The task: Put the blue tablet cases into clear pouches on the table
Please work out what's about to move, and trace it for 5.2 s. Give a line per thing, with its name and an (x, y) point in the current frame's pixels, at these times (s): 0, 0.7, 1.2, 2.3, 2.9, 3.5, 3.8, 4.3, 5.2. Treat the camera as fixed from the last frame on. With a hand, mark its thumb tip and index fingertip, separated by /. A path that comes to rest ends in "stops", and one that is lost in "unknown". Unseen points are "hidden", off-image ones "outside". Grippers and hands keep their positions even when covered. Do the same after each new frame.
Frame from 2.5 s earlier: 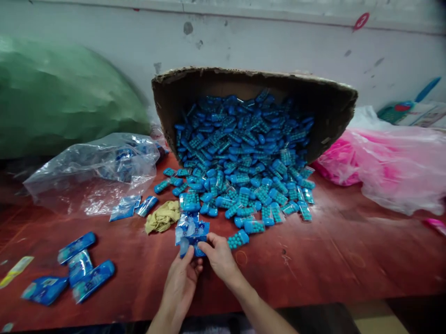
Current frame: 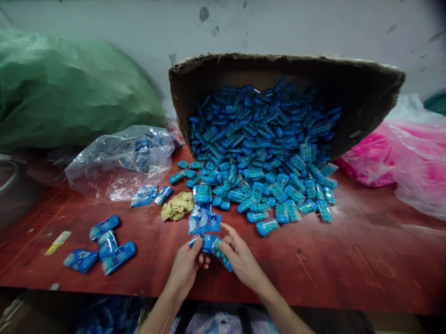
blue tablet case: (223, 255) (216, 251) (215, 247) (211, 245) (203, 242) (199, 245) (147, 239) (137, 221) (137, 221)
clear pouch with blue print: (206, 244) (205, 239) (208, 241) (208, 241) (202, 241) (198, 245) (147, 239) (137, 221) (137, 221)
clear pouch with blue print: hidden hidden hidden hidden hidden hidden hidden (207, 223) (206, 238)
left hand: (204, 237)/(202, 252) (209, 237)/(211, 243) (212, 240)/(218, 245) (211, 242)/(216, 237) (208, 239)/(213, 240) (208, 245)/(210, 240) (141, 246)/(159, 237) (203, 236)/(201, 235) (212, 235)/(210, 235)
right hand: (220, 241)/(219, 226) (218, 242)/(214, 236) (219, 240)/(220, 229) (214, 261)/(216, 226) (209, 250)/(209, 234) (209, 248)/(203, 236) (212, 240)/(210, 224) (218, 225)/(218, 225) (214, 234)/(217, 243)

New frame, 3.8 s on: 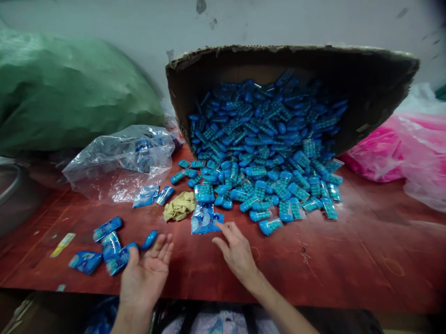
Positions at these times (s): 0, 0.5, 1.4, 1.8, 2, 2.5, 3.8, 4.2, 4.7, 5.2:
blue tablet case: (149, 240) (139, 223) stops
clear pouch with blue print: (149, 240) (139, 223) stops
blue tablet case: (260, 214) (260, 214) (260, 214) (260, 214) (248, 216) (218, 220) (199, 232) (215, 224) (224, 226) (227, 229)
clear pouch with blue print: hidden (210, 223) (208, 238) (214, 237) (212, 238) (209, 240) (188, 247) (191, 246) (199, 250) (193, 244)
left hand: (143, 247)/(161, 239) (205, 236)/(203, 235) (214, 235)/(213, 235) (218, 236)/(217, 239) (215, 238)/(213, 243) (210, 241)/(209, 246) (187, 243)/(189, 247) (191, 243)/(192, 248) (201, 248)/(201, 253) (193, 244)/(195, 251)
right hand: (215, 240)/(213, 224) (221, 224)/(220, 225) (217, 234)/(220, 244) (222, 231)/(223, 245) (240, 214)/(244, 213) (231, 213)/(226, 210) (202, 239)/(198, 229) (213, 240)/(208, 241) (213, 237)/(211, 229) (223, 231)/(222, 216)

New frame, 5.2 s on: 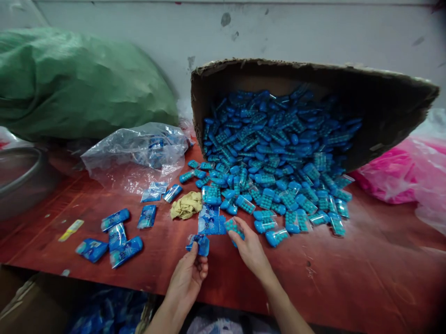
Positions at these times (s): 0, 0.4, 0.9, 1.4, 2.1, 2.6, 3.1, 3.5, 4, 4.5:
blue tablet case: (234, 232) (223, 250) (223, 253) (223, 254) (224, 257) (225, 258) (222, 257) (218, 256) (216, 249) (213, 252)
clear pouch with blue print: (199, 244) (202, 242) (201, 241) (200, 242) (200, 243) (201, 246) (203, 247) (205, 244) (208, 240) (210, 248)
left hand: (199, 243)/(201, 251) (205, 241)/(205, 249) (201, 239)/(202, 247) (201, 241)/(201, 247) (200, 240)/(200, 249) (202, 243)/(202, 250) (204, 245)/(204, 249) (211, 247)/(213, 245) (209, 241)/(215, 244) (212, 244)/(217, 245)
right hand: (230, 234)/(229, 219) (222, 256)/(217, 236) (222, 260)/(221, 229) (222, 263)/(219, 231) (221, 268)/(218, 235) (223, 267)/(216, 238) (218, 262)/(216, 235) (213, 263)/(217, 234) (220, 257)/(217, 239) (218, 268)/(217, 248)

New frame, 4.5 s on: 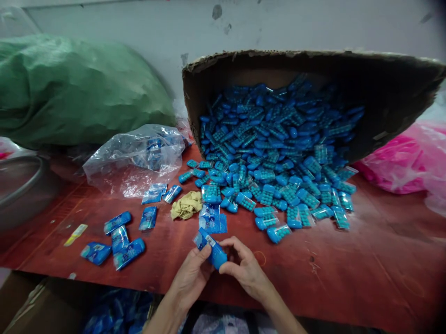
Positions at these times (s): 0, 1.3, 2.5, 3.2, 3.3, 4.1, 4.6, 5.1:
blue tablet case: (213, 251) (136, 230) stops
clear pouch with blue print: (210, 248) (136, 230) stops
clear pouch with blue print: hidden hidden (212, 226) (210, 239) (210, 239) (212, 241) (208, 241) (215, 247)
left hand: (212, 244)/(217, 245) (147, 238)/(155, 232) (206, 238)/(201, 223) (215, 238)/(214, 244) (214, 242)/(212, 246) (214, 238)/(213, 242) (211, 243)/(210, 246) (219, 246)/(216, 249)
right hand: (219, 267)/(217, 247) (191, 221)/(196, 205) (223, 231)/(219, 228) (219, 230)/(219, 242) (220, 227)/(220, 240) (219, 232)/(218, 244) (222, 234)/(218, 233) (221, 243)/(220, 247)

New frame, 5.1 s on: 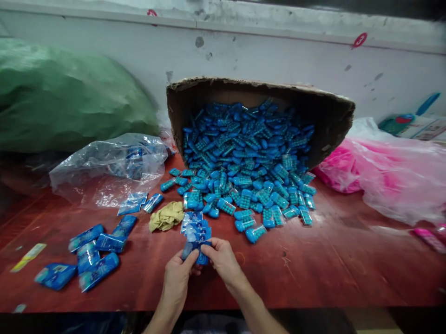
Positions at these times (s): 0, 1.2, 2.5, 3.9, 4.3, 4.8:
blue tablet case: (256, 234) (256, 234) (256, 234) (215, 257) (214, 260) (204, 263)
left hand: (200, 248)/(197, 253) (203, 252)/(199, 259) (205, 255)/(203, 265) (192, 250)/(194, 253) (194, 248)/(196, 255) (196, 252)/(201, 256)
right hand: (202, 245)/(201, 250) (241, 272)/(240, 275) (210, 245)/(208, 238) (218, 261)/(214, 249) (217, 260)/(213, 249) (207, 271)/(204, 255)

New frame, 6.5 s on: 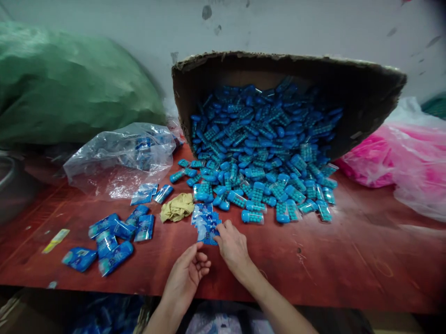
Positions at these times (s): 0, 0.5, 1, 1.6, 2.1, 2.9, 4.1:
clear pouch with blue print: (209, 234) (208, 230) (208, 246) stops
blue tablet case: (252, 217) (252, 217) (252, 217) (252, 217) (252, 217) (247, 218) (233, 237)
left hand: (199, 246)/(202, 244) (200, 244)/(199, 244) (210, 242)/(208, 245) (215, 238)/(214, 243) (212, 238)/(212, 242) (207, 241)/(206, 247) (208, 241)/(208, 250)
right hand: (218, 236)/(217, 233) (219, 234)/(217, 238) (215, 244)/(213, 245) (218, 239)/(217, 250) (214, 239)/(215, 246) (247, 225)/(245, 216) (240, 233)/(238, 219)

